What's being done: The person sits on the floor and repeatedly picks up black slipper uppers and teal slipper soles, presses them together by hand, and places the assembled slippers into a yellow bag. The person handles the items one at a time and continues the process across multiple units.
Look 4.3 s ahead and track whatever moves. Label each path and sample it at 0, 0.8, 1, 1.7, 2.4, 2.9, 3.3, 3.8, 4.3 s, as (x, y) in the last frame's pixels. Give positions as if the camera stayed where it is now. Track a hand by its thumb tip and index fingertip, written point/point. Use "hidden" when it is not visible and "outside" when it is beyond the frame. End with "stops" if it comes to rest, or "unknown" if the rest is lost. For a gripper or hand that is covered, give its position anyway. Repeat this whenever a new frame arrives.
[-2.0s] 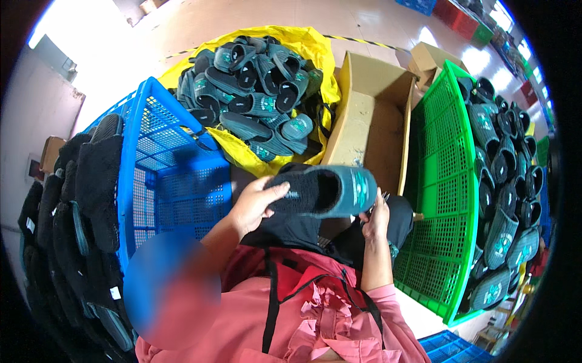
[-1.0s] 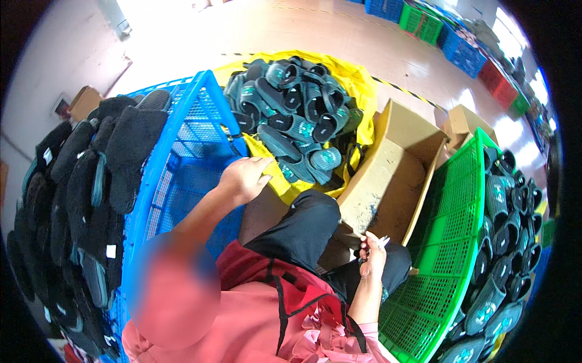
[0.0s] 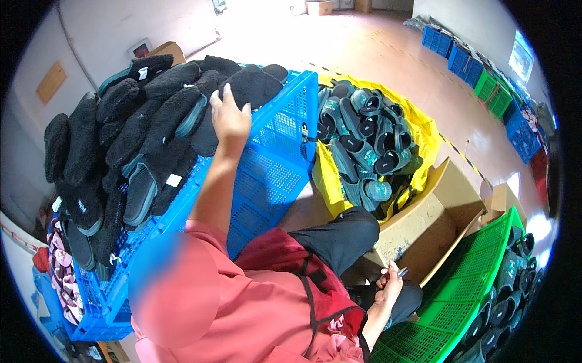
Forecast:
teal striped slipper with black fleece lining: (241, 96) (383, 196) (386, 224) (363, 237) (353, 232) (353, 232) (355, 233) (355, 227) (356, 228)
small metal thread snips: (400, 273) (389, 266) (382, 272) (377, 272) (374, 272) (376, 272) (387, 273) (375, 259) (376, 257)
left hand: (248, 103)/(226, 84) (354, 205)/(360, 212) (369, 240)/(375, 243) (366, 236)/(371, 231) (369, 247)/(369, 243) (377, 237)/(376, 234) (382, 231)/(380, 232) stops
right hand: (393, 265)/(391, 261) (375, 259)/(381, 248) (367, 261)/(382, 249) (361, 264)/(373, 252) (359, 268)/(370, 253) (360, 269)/(371, 253) (376, 268)/(384, 253) (373, 263)/(380, 261) (373, 261)/(378, 262)

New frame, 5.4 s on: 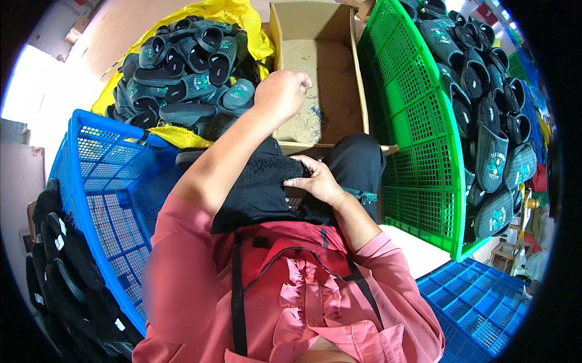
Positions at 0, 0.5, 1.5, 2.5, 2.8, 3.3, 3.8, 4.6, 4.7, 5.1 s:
teal striped slipper with black fleece lining: (255, 169) (260, 163) (226, 150) (312, 134) (332, 147) (266, 175) (269, 164) (261, 163) (261, 162) (261, 156)
small metal thread snips: hidden (317, 161) (360, 121) (386, 128) (362, 132) (325, 140) (296, 147) (298, 148) (298, 150) hidden
left hand: (302, 90)/(304, 86) (297, 131)/(292, 112) (220, 122)/(241, 127) (261, 124)/(264, 120) (310, 134)/(321, 134) (265, 149)/(270, 149) (257, 139)/(249, 133) (263, 183)/(248, 174) (260, 179)/(246, 176) (240, 164)/(234, 159)
right hand: (285, 185)/(284, 162) (294, 170)/(295, 155) (345, 110)/(349, 110) (353, 126)/(361, 115) (349, 146)/(363, 130) (270, 180)/(282, 153) (274, 154)/(278, 147) (276, 150)/(275, 145) (276, 152)/(276, 147) (276, 152)/(283, 151)

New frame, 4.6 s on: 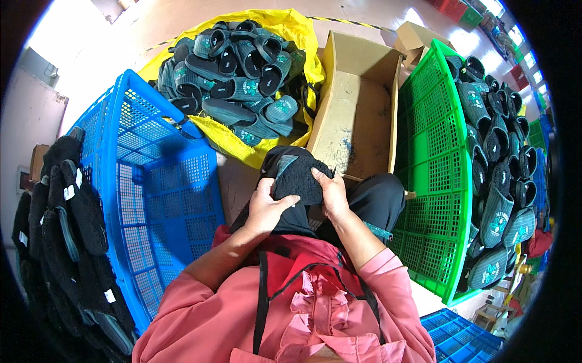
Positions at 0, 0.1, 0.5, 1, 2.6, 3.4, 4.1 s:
teal striped slipper with black fleece lining: (296, 179) (296, 178) (298, 172) (297, 167) (299, 167) (289, 172) (289, 171)
small metal thread snips: (333, 173) (332, 176) hidden hidden hidden (324, 170) (324, 160)
left hand: (294, 198)/(281, 186) (292, 193)/(279, 187) (278, 174)/(276, 168) (275, 160)/(272, 156) (282, 172)/(279, 162) (275, 161)/(276, 156) (291, 199)/(296, 174)
right hand: (313, 170)/(312, 166) (312, 172)/(313, 168) (313, 172)/(318, 173) (305, 174)/(312, 171) (295, 172)/(300, 166) (308, 171)/(309, 159) (313, 166)/(315, 162)

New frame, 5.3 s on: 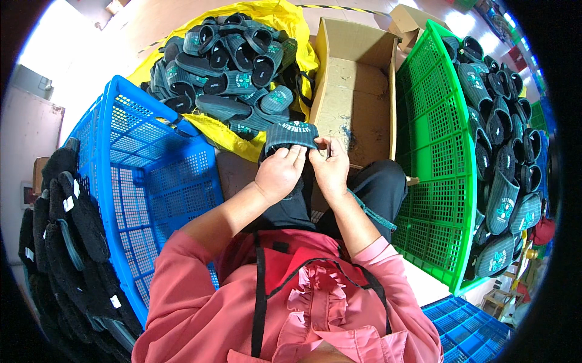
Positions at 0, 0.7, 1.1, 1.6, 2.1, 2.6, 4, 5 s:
small metal thread snips: (328, 149) (326, 139) (322, 142) (317, 132) (322, 124) (320, 122) (322, 125) (320, 130)
left hand: (296, 166)/(302, 148) (302, 157)/(301, 155) (297, 171)/(302, 153) (300, 169)/(300, 151) (299, 171)/(303, 150) (296, 160)/(297, 142) (293, 141)/(290, 129) (293, 138)/(292, 124)
right hand: (315, 151)/(318, 144) (317, 144)/(316, 146) (310, 147)/(313, 140) (309, 137)/(308, 132) (309, 135)/(306, 131) (307, 133)/(305, 130) (310, 132)/(304, 122) (304, 135)/(304, 119)

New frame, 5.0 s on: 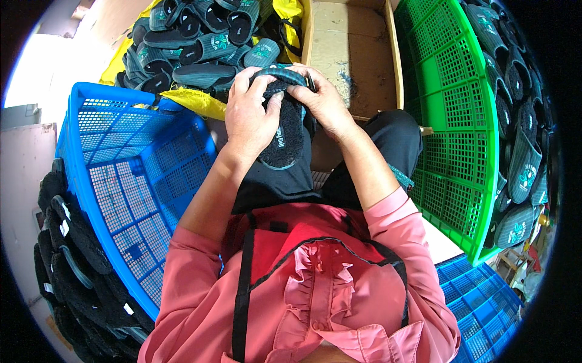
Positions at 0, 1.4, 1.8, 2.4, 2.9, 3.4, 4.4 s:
teal striped slipper with black fleece lining: (282, 116) (282, 115) (282, 114) (284, 115) (283, 114) (273, 96) (285, 87)
small metal thread snips: (310, 82) (311, 77) (311, 76) (312, 78) (311, 79) (299, 75) (300, 94)
left hand: (277, 96)/(273, 81) (276, 93)/(271, 80) (273, 91)/(272, 78) (265, 97)/(273, 78) (276, 111)/(279, 93) (293, 120)/(288, 107) (307, 104)/(306, 91)
right hand: (290, 90)/(288, 71) (291, 85)/(285, 70) (290, 85)/(283, 71) (293, 88)/(286, 70) (301, 93)/(299, 77) (299, 82)/(298, 78) (298, 103)/(297, 100)

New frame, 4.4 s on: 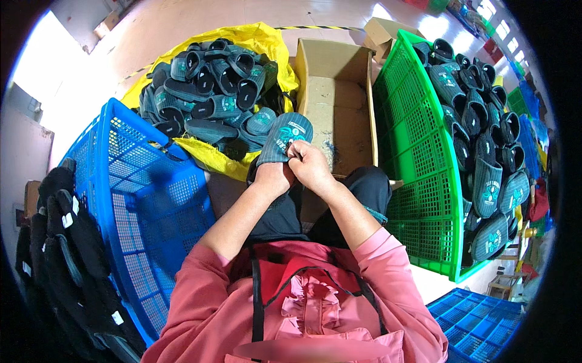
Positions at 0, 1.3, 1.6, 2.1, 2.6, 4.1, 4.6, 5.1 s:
teal striped slipper with black fleece lining: (285, 147) (293, 167) (305, 180) (307, 182) (287, 176) (276, 188) (300, 192) (260, 117)
small metal thread snips: (296, 152) hidden hidden (362, 164) (346, 177) hidden hidden (348, 190)
left hand: (300, 161)/(300, 151) (308, 154)/(310, 140) (316, 162)/(323, 147) (318, 194)/(330, 177) (296, 194)/(296, 175) (280, 203)/(283, 188) (275, 178)/(267, 164) (225, 133)/(233, 132)
right hand: (295, 159)/(294, 157) (303, 177)/(327, 145) (321, 160)/(331, 144) (352, 156)/(342, 155) (337, 173)/(327, 167) (319, 177)/(309, 181) (350, 174)/(346, 169) (354, 164)/(339, 169)

